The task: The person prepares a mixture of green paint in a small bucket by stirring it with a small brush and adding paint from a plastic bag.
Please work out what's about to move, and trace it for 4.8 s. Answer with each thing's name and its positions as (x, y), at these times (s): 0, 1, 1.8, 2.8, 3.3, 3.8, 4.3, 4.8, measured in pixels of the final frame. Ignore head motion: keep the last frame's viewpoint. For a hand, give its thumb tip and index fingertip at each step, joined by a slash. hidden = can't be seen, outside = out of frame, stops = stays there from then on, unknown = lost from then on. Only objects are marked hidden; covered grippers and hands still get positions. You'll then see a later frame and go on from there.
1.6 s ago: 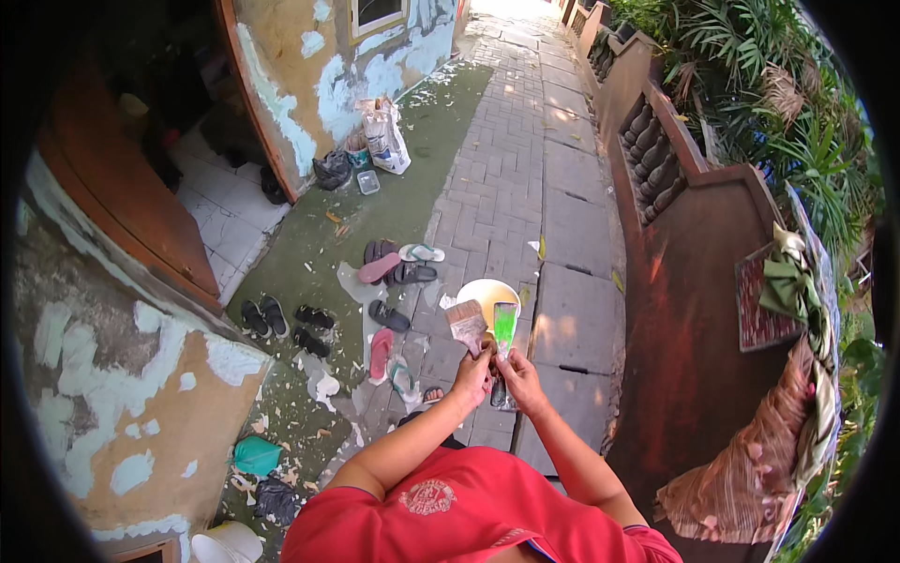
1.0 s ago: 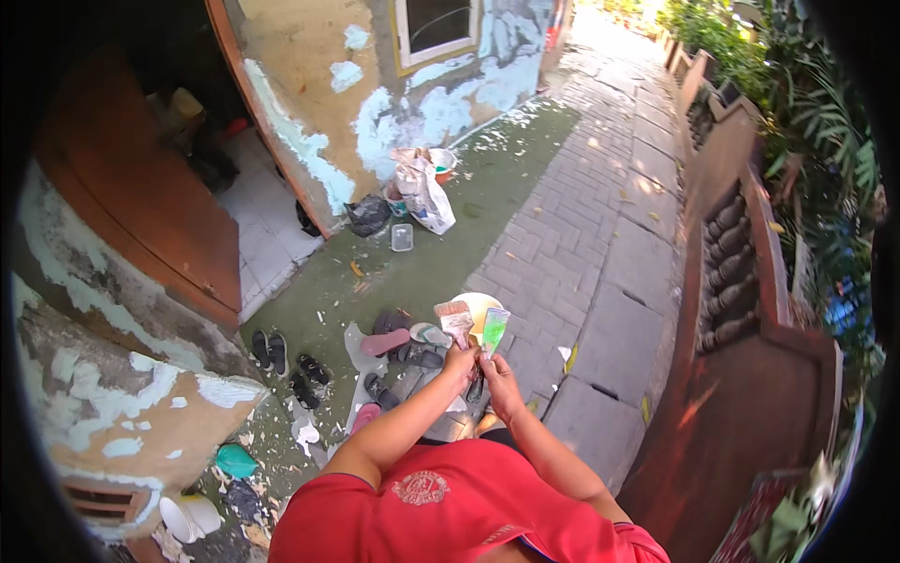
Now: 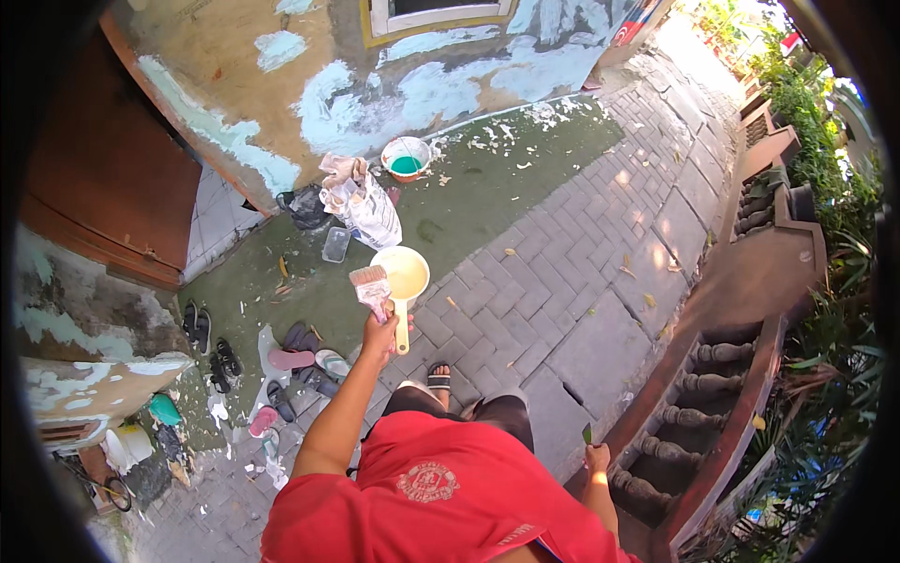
wide paintbrush with pink handle: (373, 290) (423, 203) (418, 204) (403, 188) (402, 175) (391, 164) stops
pale yellow plastic dipper: (399, 276) (432, 181) (419, 187) (409, 175) (407, 164) (402, 156) stops
small green brush with dark handle: (588, 441) (522, 138) (415, 151) (409, 163) stops
left hand: (399, 319)/(397, 309) (453, 204)/(445, 202) (437, 196)/(438, 199) (424, 184)/(423, 187) (424, 173)/(421, 176) (413, 168)/(409, 171) (408, 169)/(401, 171) (409, 168)/(400, 169)
right hand: (589, 445)/(592, 447) (530, 137)/(532, 135) (417, 149)/(417, 147) (412, 164)/(410, 161) stops

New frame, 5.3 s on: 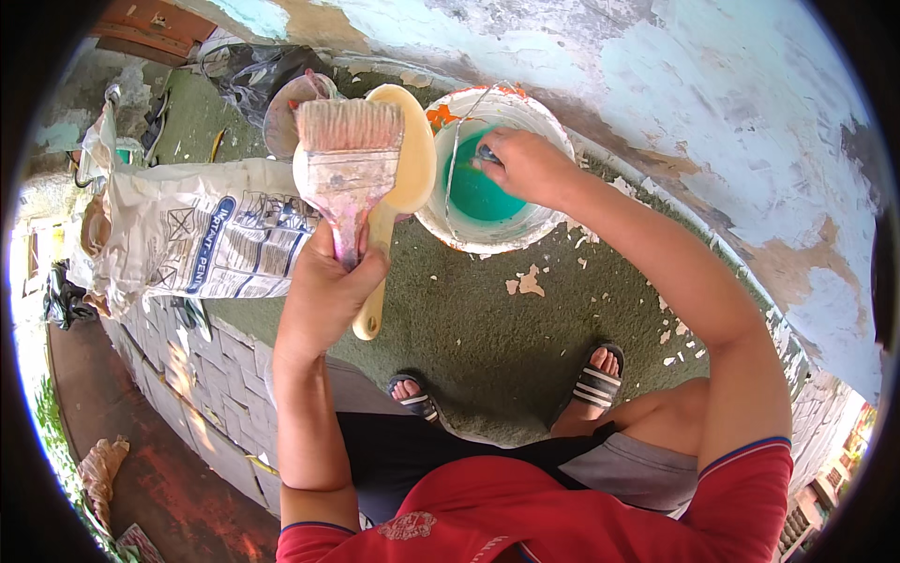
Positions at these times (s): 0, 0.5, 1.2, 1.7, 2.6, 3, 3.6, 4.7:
wide paintbrush with pink handle: (349, 172) (367, 175) (278, 160) (284, 150) (335, 138) (383, 146) (403, 156) (286, 143)
pale yellow plastic dipper: (394, 158) (394, 160) (356, 143) (342, 134) (375, 131) (370, 140) (370, 141) (338, 128)
small green brush with dark handle: (482, 155) (482, 156) (496, 178) (486, 182) (506, 142) (512, 147) (502, 140) (516, 157)
left hand: (380, 248)/(373, 211) (388, 254)/(383, 207) (338, 217)/(325, 212) (339, 204)/(335, 167) (375, 217)/(362, 180) (395, 228)/(387, 190) (404, 236)/(391, 195) (345, 196)/(337, 177)
right hand: (483, 164)/(494, 153) (480, 165)/(487, 153) (497, 180)/(505, 171) (488, 187)/(496, 177) (502, 153)/(512, 143) (508, 155)/(519, 145) (496, 148)/(504, 139) (509, 162)/(520, 154)

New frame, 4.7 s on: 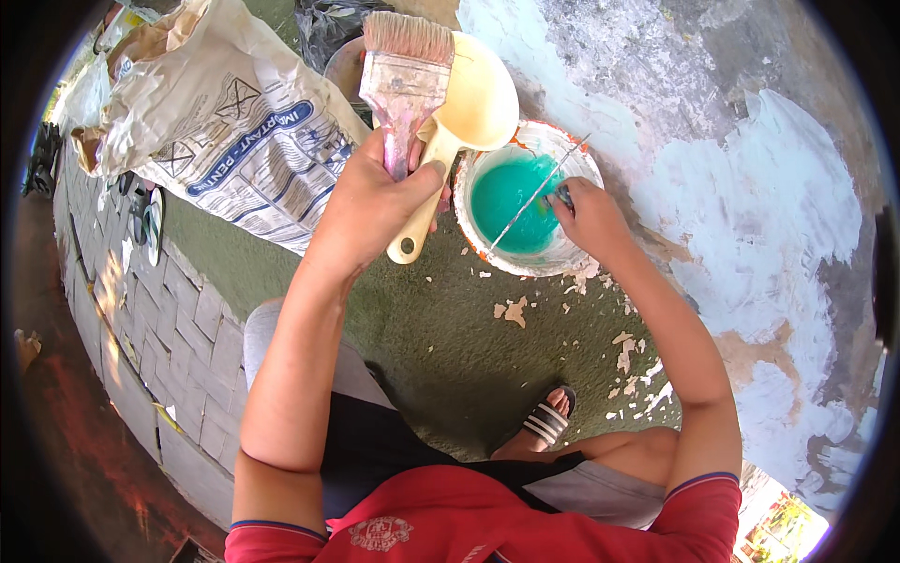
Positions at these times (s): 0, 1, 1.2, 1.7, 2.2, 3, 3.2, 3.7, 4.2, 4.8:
wide paintbrush with pink handle: (404, 84) (382, 84) (382, 83) (390, 83) (390, 82) (393, 88) (396, 86) (402, 89) (421, 100) (438, 112)
pale yellow plastic dipper: (464, 100) (454, 101) (453, 99) (459, 101) (457, 102) (455, 106) (454, 108) (455, 108) (462, 117) (455, 125)
small green brush with dark handle: (558, 197) (520, 210) (533, 225) (558, 187) (522, 209) (532, 182) (549, 178) (528, 221) (533, 186) (554, 181)
left hand: (443, 164)/(430, 143) (438, 148)/(428, 132) (439, 148)/(432, 133) (442, 152)/(435, 132) (443, 152)/(427, 129) (441, 160)/(427, 135) (441, 162)/(424, 137) (444, 168)/(424, 142) (444, 185)/(430, 147) (444, 203)/(438, 169)
right hand: (552, 199)/(561, 196) (526, 220)/(526, 207) (542, 231)/(542, 220) (561, 196)/(567, 187) (530, 213)/(539, 208) (537, 191)/(543, 183) (550, 185)/(554, 175) (533, 223)/(540, 217) (534, 194)/(539, 185) (551, 188)/(559, 182)

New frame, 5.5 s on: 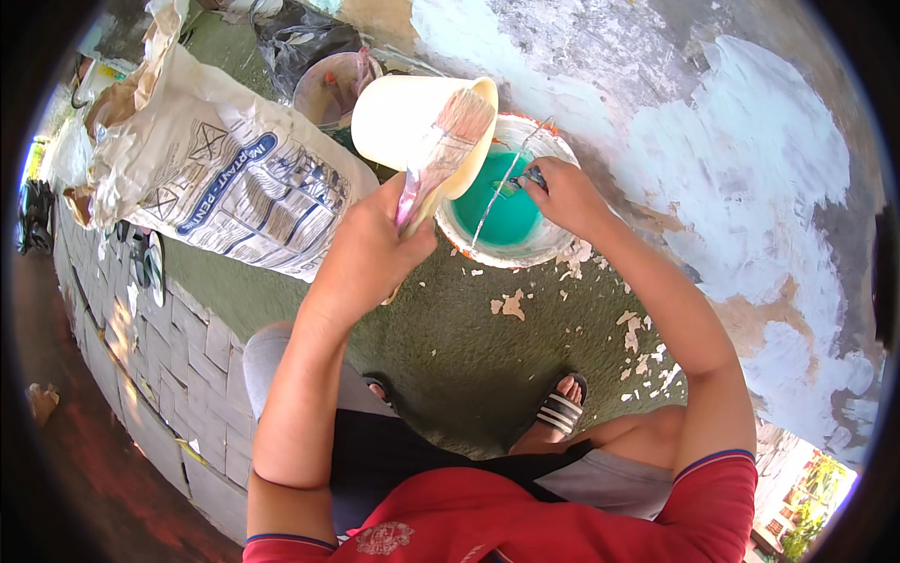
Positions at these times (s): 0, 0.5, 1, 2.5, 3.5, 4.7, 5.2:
wide paintbrush with pink handle: (447, 148) (457, 159) (363, 127) (335, 130) (331, 127) (333, 134) (351, 129)
pale yellow plastic dipper: (426, 129) (431, 129) (432, 126) (409, 127) (399, 128) (401, 136) (415, 127)
small green brush with dark handle: (525, 179) (521, 175) (504, 202) (511, 212) (531, 204) (503, 187) (493, 200)
left hand: (431, 228)/(419, 193) (434, 233)/(428, 201) (401, 204)/(393, 180) (387, 183)/(382, 165) (386, 178)/(378, 165) (393, 188)/(379, 170) (409, 204)/(387, 178)
right hand: (526, 183)/(534, 178) (522, 179)/(533, 175) (504, 205)/(515, 200) (512, 222)/(513, 209) (529, 212)/(538, 206) (507, 191)/(519, 186) (492, 209)/(493, 195)

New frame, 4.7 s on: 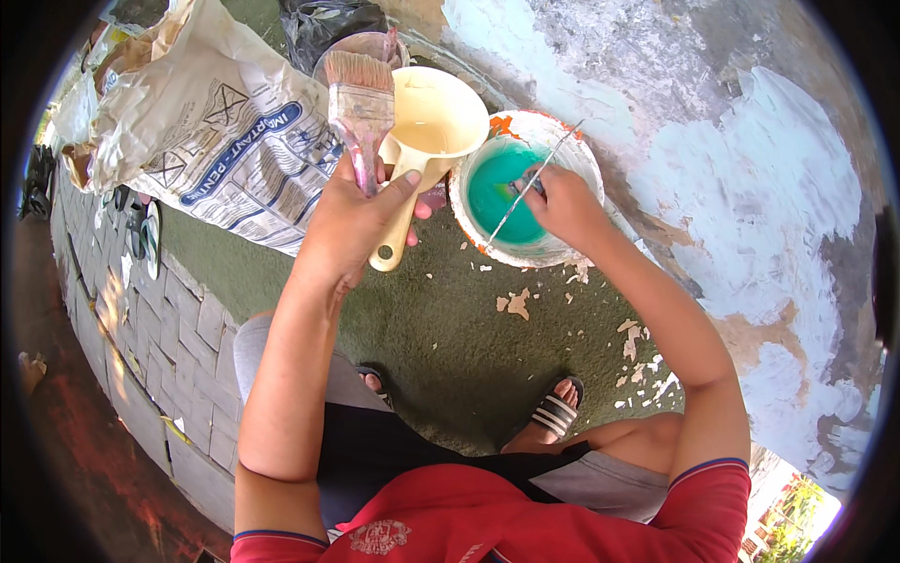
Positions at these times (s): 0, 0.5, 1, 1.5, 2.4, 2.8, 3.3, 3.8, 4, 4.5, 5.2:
wide paintbrush with pink handle: (361, 111) (382, 108) (463, 136) (493, 168) (379, 110) (369, 111) (398, 106) (399, 100) (378, 108) (377, 102) (367, 103)
pale yellow plastic dipper: (433, 121) (449, 114) (461, 116) (473, 111) (464, 110) (448, 106) (453, 105) (457, 99) (446, 102) (457, 99) (452, 96)
small green brush with dark handle: (523, 184) (512, 197) (541, 167) (541, 167) (554, 175) (516, 202) (529, 181) (559, 174) (519, 188) (539, 176) (535, 185)
left hand: (421, 174)/(405, 154) (436, 192)/(413, 164) (449, 216)/(429, 180) (455, 226)/(448, 195) (439, 183)/(419, 168) (438, 179)/(420, 158) (449, 178)/(431, 147) (447, 175)/(428, 145) (438, 176)/(423, 153) (437, 171)/(425, 146) (437, 162)/(415, 160)
right hand: (527, 189)/(538, 185) (511, 206)/(512, 192) (536, 176)/(545, 175) (538, 169)/(548, 169) (551, 181)/(559, 176) (515, 209)/(524, 199) (533, 188)/(533, 174) (557, 183)/(563, 172) (527, 197)/(527, 181) (533, 187)/(539, 176) (532, 193)/(539, 185)

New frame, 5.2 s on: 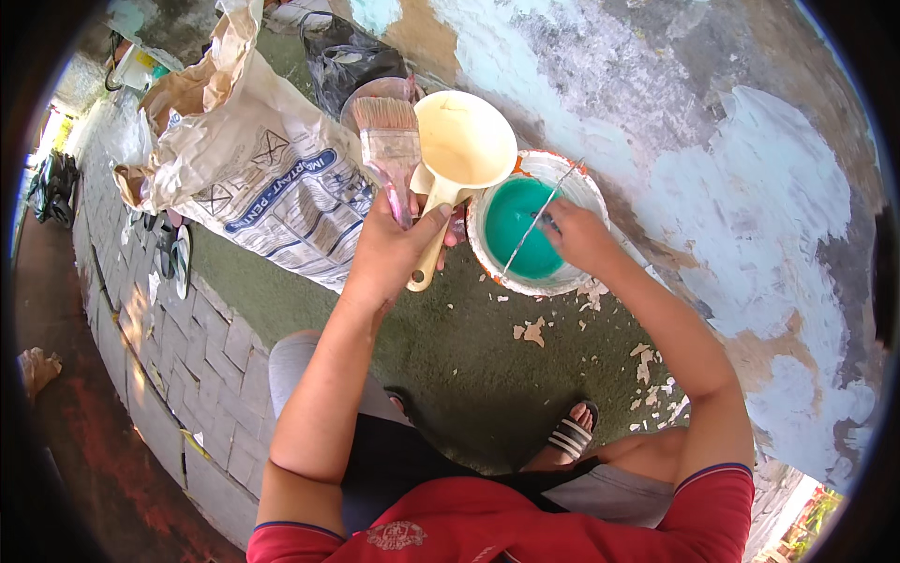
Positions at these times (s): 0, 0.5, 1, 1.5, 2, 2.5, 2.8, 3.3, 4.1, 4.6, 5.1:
small green brush with dark handle: (544, 220) (566, 212) (563, 221) (553, 237) (561, 211) (550, 227) (561, 222) (522, 237) (549, 196) (559, 231) (564, 207)
right hand: (542, 227)/(548, 219) (561, 219)/(565, 210) (561, 226)/(567, 220) (555, 234)/(569, 238) (580, 200)/(588, 213) (562, 223)/(570, 217) (559, 224)/(570, 218) (522, 245)/(527, 232) (547, 202)/(557, 193) (559, 233)/(570, 229) (562, 215)/(571, 207)

